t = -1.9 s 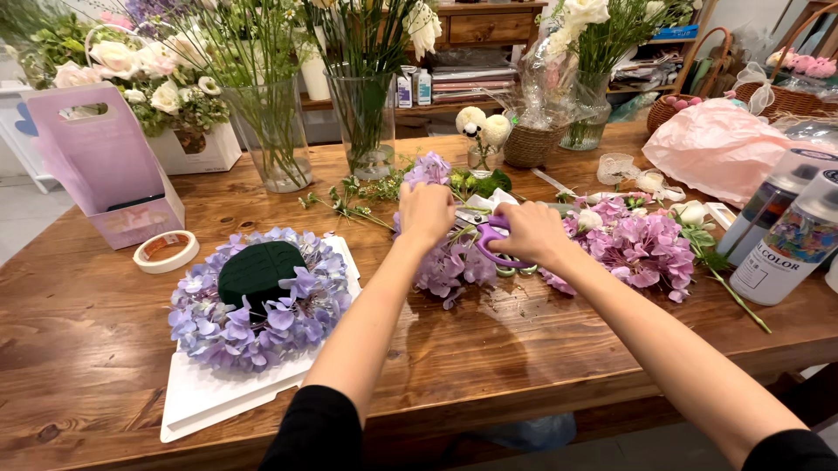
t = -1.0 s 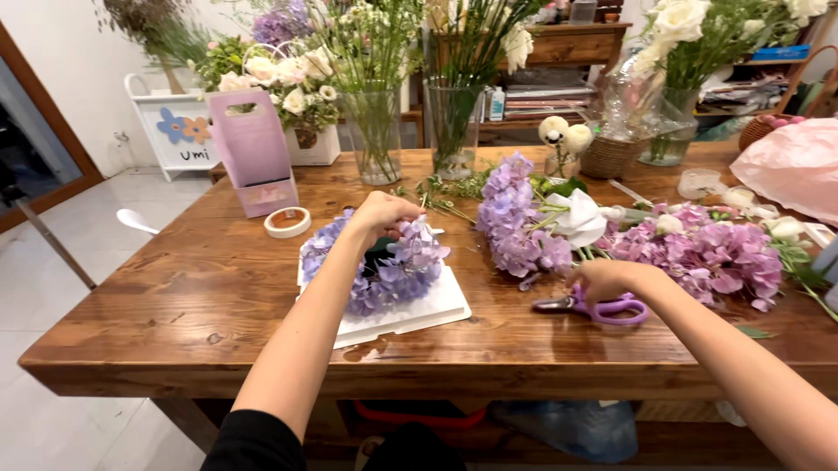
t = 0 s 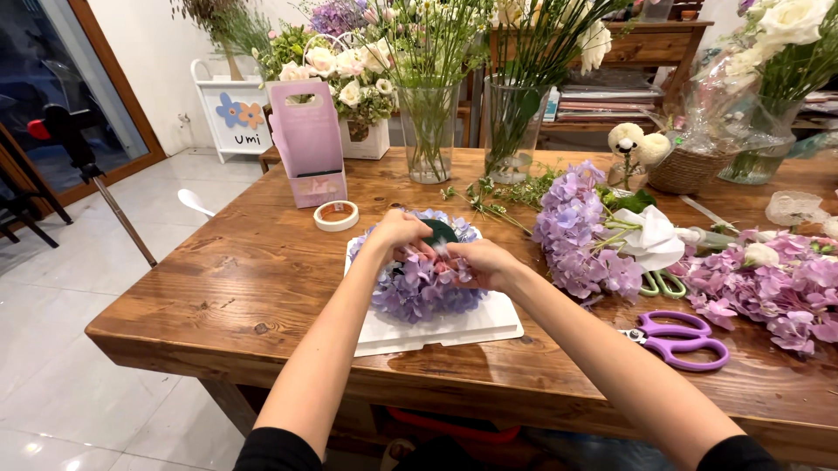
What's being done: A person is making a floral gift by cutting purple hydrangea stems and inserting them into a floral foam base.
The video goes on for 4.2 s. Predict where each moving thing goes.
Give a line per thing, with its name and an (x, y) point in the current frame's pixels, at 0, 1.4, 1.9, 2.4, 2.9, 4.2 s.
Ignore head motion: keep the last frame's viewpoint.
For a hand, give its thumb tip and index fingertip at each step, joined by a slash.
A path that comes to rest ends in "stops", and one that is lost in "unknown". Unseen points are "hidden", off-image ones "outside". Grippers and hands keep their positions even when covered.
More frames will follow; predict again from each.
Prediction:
small purple hydrangea sprig: (432, 271) (534, 267) (517, 277) (486, 283) (482, 279) (476, 291)
left hand: (429, 235)/(431, 234) (397, 220)/(398, 218) (465, 248)/(455, 257) (462, 246)/(457, 261) (430, 217)/(429, 218) (406, 227)/(402, 226)
right hand: (434, 249)/(440, 258) (506, 239)/(511, 247) (486, 256)/(489, 262) (458, 268)/(467, 272) (454, 266)/(471, 269) (460, 269)/(466, 275)

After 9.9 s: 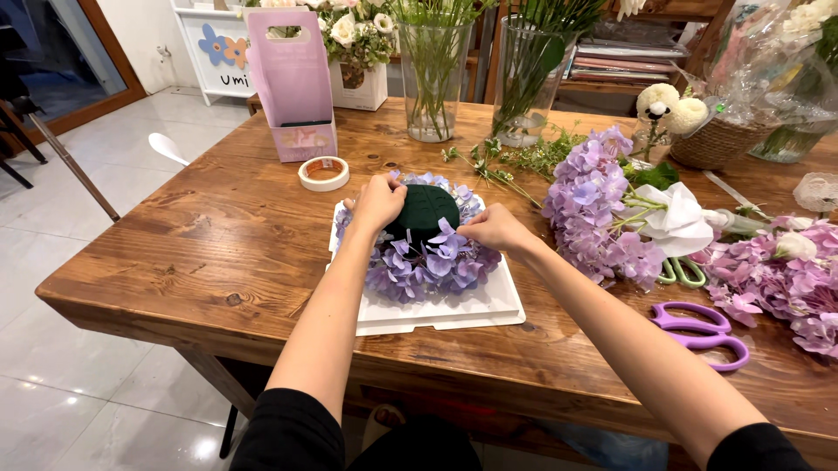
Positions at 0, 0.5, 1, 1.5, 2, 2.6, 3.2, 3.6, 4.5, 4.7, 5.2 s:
purple-handled scissors: (691, 332) (691, 332) (691, 332) (691, 332) (691, 332) (691, 332) (689, 320) (685, 322) (669, 317) (670, 316) (677, 313)
small purple hydrangea sprig: (474, 263) (474, 263) (476, 262) (474, 260) (486, 249) hidden hidden hidden hidden hidden hidden
left hand: (403, 186)/(404, 188) (405, 185)/(405, 188) (405, 185)/(405, 188) (408, 181)/(409, 186) (406, 163)/(403, 157) (507, 188)/(499, 212) (643, 192)/(645, 186) (662, 209)/(662, 208) (458, 192)/(450, 193) (460, 196)/(451, 199) (473, 177)/(472, 179)
right hand: (458, 235)/(464, 239) (458, 236)/(459, 239) (461, 239)/(464, 243) (461, 235)/(465, 237) (503, 199)/(503, 204) (572, 224)/(567, 235) (721, 350)/(689, 311) (714, 335)/(683, 298) (674, 333)/(662, 292) (679, 336)/(668, 292) (692, 342)/(688, 313)

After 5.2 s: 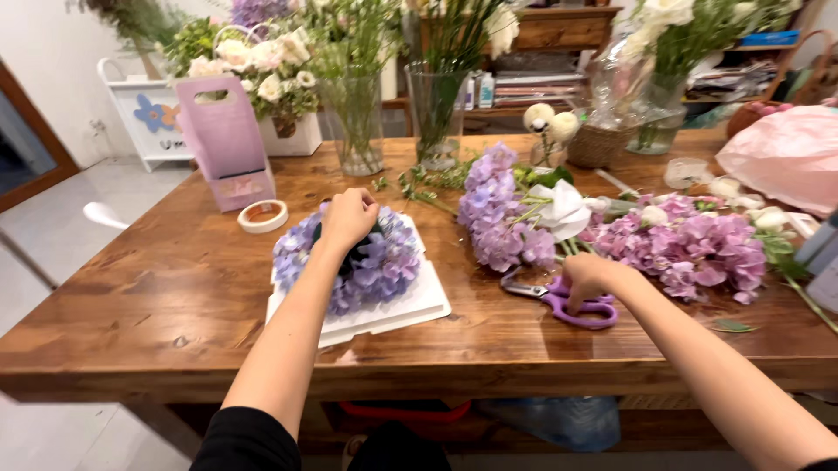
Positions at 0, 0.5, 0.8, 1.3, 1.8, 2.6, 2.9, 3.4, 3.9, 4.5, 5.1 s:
purple-handled scissors: (566, 298) (619, 262) (587, 247) (585, 248) (580, 234) (554, 218) (554, 219) (553, 218) (561, 222) (569, 295) (563, 308)
large lilac hydrangea sprig: hidden hidden hidden hidden hidden (493, 187) (492, 188) (494, 193) (491, 189) (466, 198) (436, 148)
left hand: (374, 208)/(376, 210) (520, 201)/(526, 200) (510, 228)/(503, 222) (504, 230)/(504, 229) (507, 196)/(521, 194) (515, 179)/(519, 180) (506, 181)/(507, 178) (513, 183)/(511, 183) (505, 173)/(505, 172) (480, 182)/(475, 182) (423, 118)/(421, 122)
right hand: (577, 319)/(573, 296) (614, 277)/(612, 266) (580, 252)/(583, 262) (568, 253)/(578, 267) (568, 230)/(567, 251) (562, 194)/(536, 234) (562, 197)/(535, 239) (562, 195)/(529, 232) (564, 190)/(541, 230) (571, 313)/(562, 298) (550, 308)/(551, 291)

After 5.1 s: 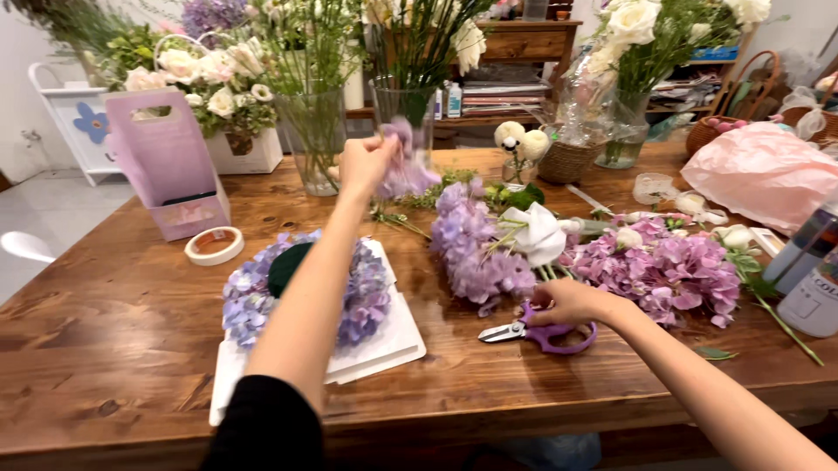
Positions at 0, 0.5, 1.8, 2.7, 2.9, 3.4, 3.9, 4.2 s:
large lilac hydrangea sprig: (406, 164) (402, 267) (313, 311) (313, 311) (308, 305) (277, 308) (296, 310) (321, 305)
left hand: (391, 133)/(389, 136) (410, 231)/(378, 238) (315, 280)/(300, 274) (317, 279)/(316, 278) (306, 275)/(312, 277) (276, 293)/(287, 283) (302, 279)/(315, 279) (326, 273)/(327, 276)
right hand: (529, 328)/(529, 309) (413, 229)/(410, 218) (320, 270)/(330, 299) (317, 285)/(324, 283) (322, 264)/(334, 276) (362, 244)/(359, 262) (338, 280)/(328, 274) (340, 298)/(345, 296)

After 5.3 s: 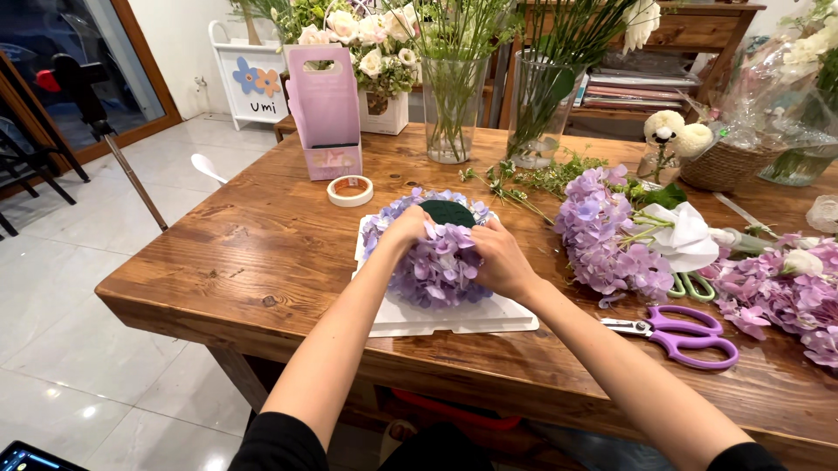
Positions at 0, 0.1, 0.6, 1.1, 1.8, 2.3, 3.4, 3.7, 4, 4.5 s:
large lilac hydrangea sprig: (440, 259) (440, 261) (433, 261) (442, 257) (446, 259) (446, 266) (443, 262) (443, 267) (444, 270) (447, 281)
left hand: (437, 231)/(438, 232) (438, 234)/(439, 235) (428, 222)/(420, 218) (408, 193)/(405, 192) (430, 213)/(429, 201) stops

